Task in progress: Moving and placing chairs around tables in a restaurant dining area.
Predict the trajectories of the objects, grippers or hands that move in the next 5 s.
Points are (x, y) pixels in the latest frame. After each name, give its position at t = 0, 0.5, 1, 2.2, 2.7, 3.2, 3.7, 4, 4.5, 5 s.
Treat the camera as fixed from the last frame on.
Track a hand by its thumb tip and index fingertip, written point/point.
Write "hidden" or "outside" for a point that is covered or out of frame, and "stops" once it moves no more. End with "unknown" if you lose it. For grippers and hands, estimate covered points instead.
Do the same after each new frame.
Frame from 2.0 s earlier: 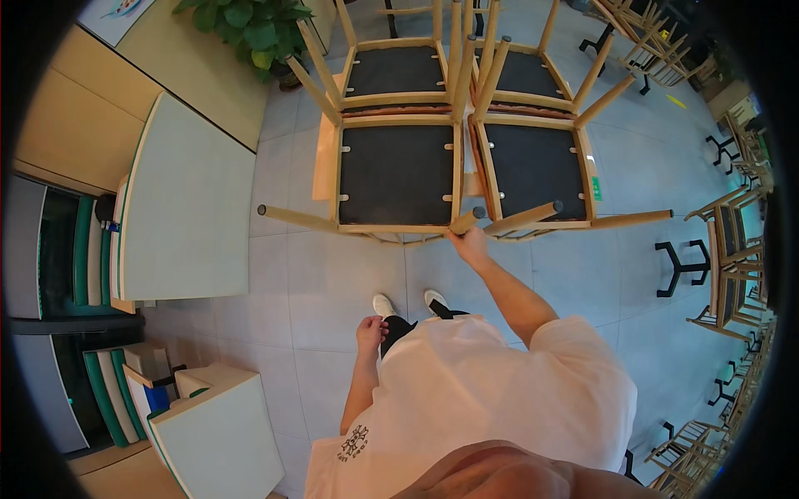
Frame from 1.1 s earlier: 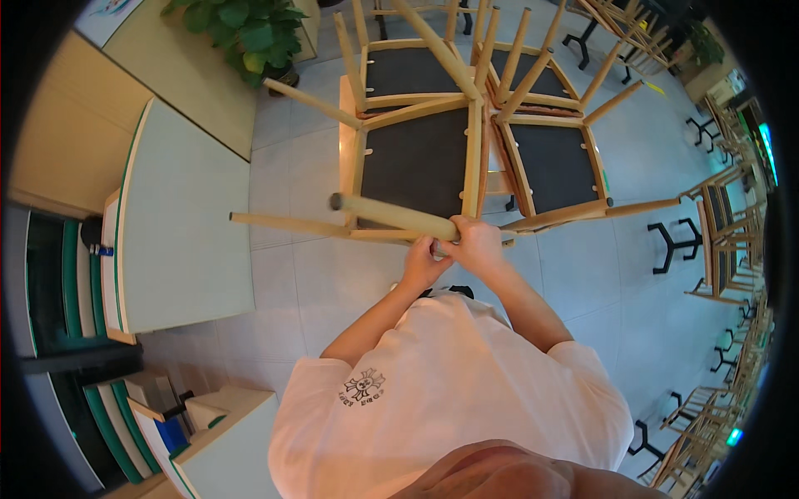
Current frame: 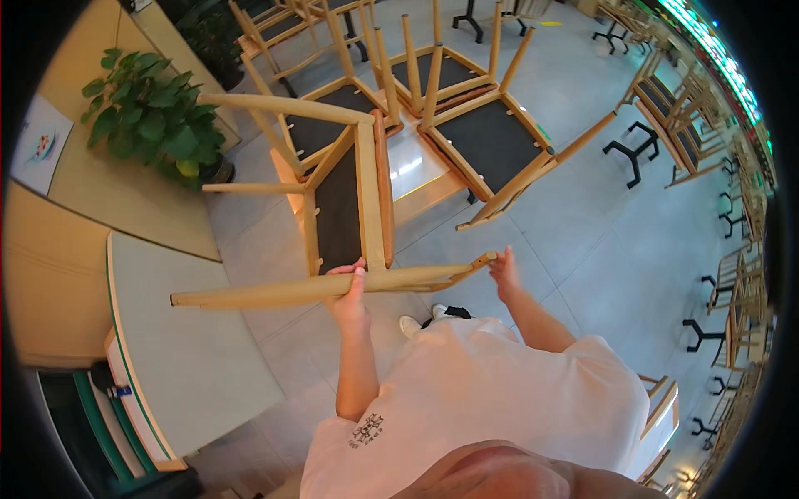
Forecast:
wooden chair with orange padded seat: (351, 206) (337, 207) (294, 221) (300, 337) (371, 288) (397, 268) (398, 272) (404, 272) (401, 259) (400, 255)
left hand: (361, 270)/(350, 268) (317, 284)/(309, 273) (243, 303)/(253, 307) (295, 405)/(299, 405) (358, 349)/(366, 351) (373, 314)/(391, 313) (379, 332)/(385, 333) (381, 333)/(384, 333) (361, 300)/(365, 302) (354, 289)/(360, 292)
right hand: (506, 249)/(492, 253) (485, 240)/(480, 244) (457, 231)/(448, 243) (344, 333)/(347, 339) (388, 288)/(395, 288) (380, 317)/(388, 310) (447, 293)/(454, 281) (465, 293)/(472, 296) (449, 261)/(456, 265) (438, 247)/(451, 254)

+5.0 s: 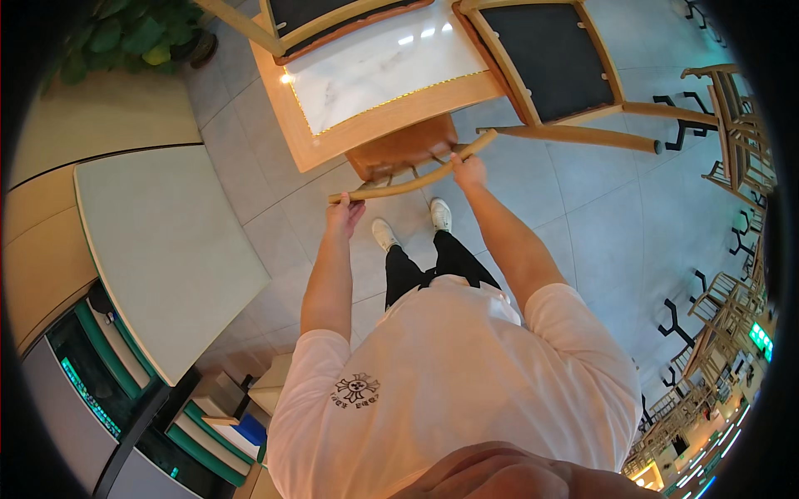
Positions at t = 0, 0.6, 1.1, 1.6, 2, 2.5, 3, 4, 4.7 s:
left hand: (345, 192)/(352, 194) (351, 256)/(356, 259) (359, 245)/(358, 244) (376, 233)/(376, 234) (413, 223)/(411, 222) (498, 201)/(492, 201) (599, 143)/(595, 134) (623, 111)/(615, 103) (619, 101)/(615, 103)
right hand: (452, 154)/(465, 163) (484, 218)/(485, 221) (499, 248)/(501, 249) (512, 281)/(505, 281) (539, 257)/(530, 262) (581, 253)/(575, 254) (587, 248)/(579, 249) (649, 175)/(646, 179) (643, 159)/(641, 163)

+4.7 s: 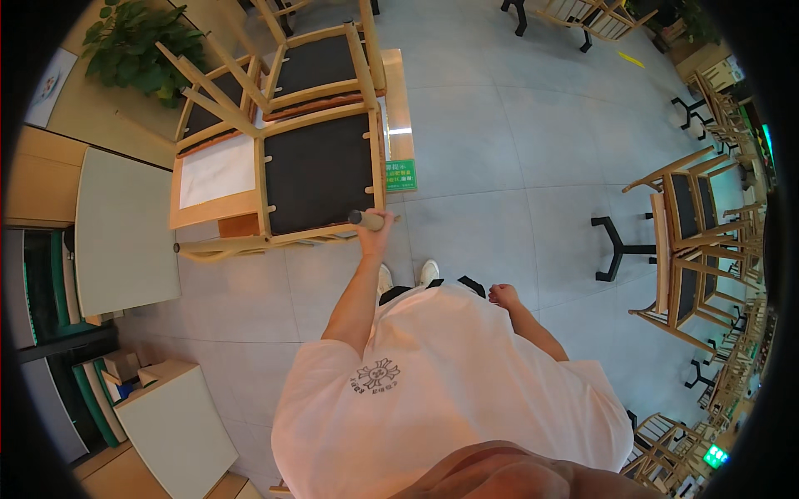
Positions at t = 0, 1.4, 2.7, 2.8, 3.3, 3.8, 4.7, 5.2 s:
wooden chair with orange padded seat: (320, 173) (360, 225) (357, 290) (359, 280) (359, 262) (356, 271) (345, 252) (319, 230)
left hand: (391, 214)/(385, 217) (388, 290)/(380, 290) (335, 326)/(342, 317) (334, 316)/(346, 307) (367, 289)/(390, 279) (335, 313)/(342, 312) (319, 306)/(309, 302) (309, 264)/(300, 260)
right hand: (491, 286)/(489, 291) (522, 242)/(510, 256) (492, 258)/(489, 274) (472, 246)/(471, 266) (372, 268)/(390, 274) (442, 287)/(449, 272) (421, 285)/(423, 289) (413, 251)/(415, 255)

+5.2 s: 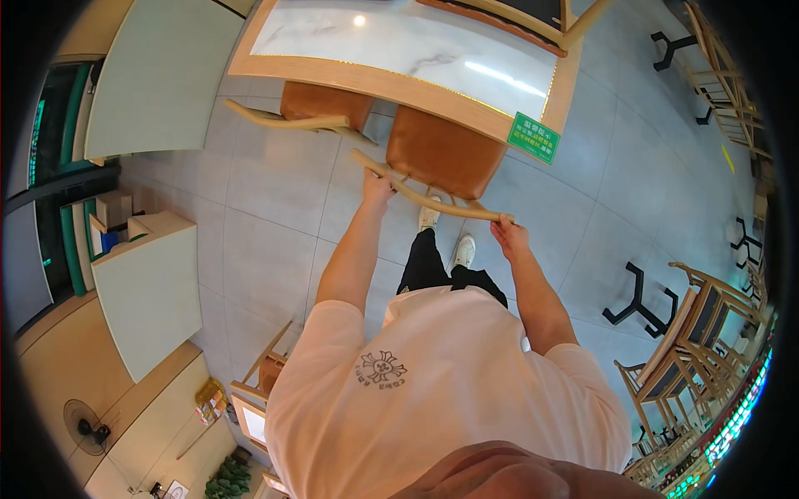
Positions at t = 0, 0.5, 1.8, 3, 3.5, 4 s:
wooden chair with orange padded seat: (443, 153) (437, 137) (454, 119) stops
left hand: (390, 173)/(380, 163) (398, 146)/(385, 138) (442, 202)/(442, 203) (549, 126)/(547, 129) (542, 119)/(539, 123) (534, 127)/(529, 128)
right hand: (502, 215)/(500, 218) (509, 191)/(507, 196) (557, 263)/(557, 262) (624, 224)/(620, 225) (631, 182)/(628, 190) (639, 81)/(638, 86)

